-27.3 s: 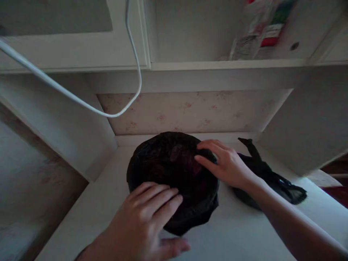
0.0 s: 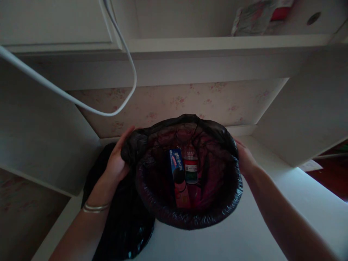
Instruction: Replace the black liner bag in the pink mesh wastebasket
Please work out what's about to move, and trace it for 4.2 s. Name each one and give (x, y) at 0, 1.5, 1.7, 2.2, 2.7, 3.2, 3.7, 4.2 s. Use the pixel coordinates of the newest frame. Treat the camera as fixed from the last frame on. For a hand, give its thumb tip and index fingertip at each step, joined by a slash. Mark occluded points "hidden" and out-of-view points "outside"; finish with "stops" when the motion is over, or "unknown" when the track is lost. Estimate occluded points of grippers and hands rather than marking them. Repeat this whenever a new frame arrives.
black plastic bag with trash: (186, 173) (190, 176) (181, 169) (182, 166) (181, 166) (177, 171) (186, 163) (177, 176)
left hand: (134, 139)/(135, 128) (105, 186)/(101, 178) (79, 182)/(78, 169) (134, 144)/(132, 139) (122, 156)/(131, 144) (150, 131)/(145, 128) (143, 159)/(144, 145) (179, 159)/(174, 150)
right hand: (227, 140)/(217, 138) (280, 154)/(290, 133) (270, 161)/(273, 137) (225, 132)/(225, 123) (240, 155)/(224, 134) (207, 131)/(202, 134) (256, 142)/(228, 120) (168, 167)/(163, 155)

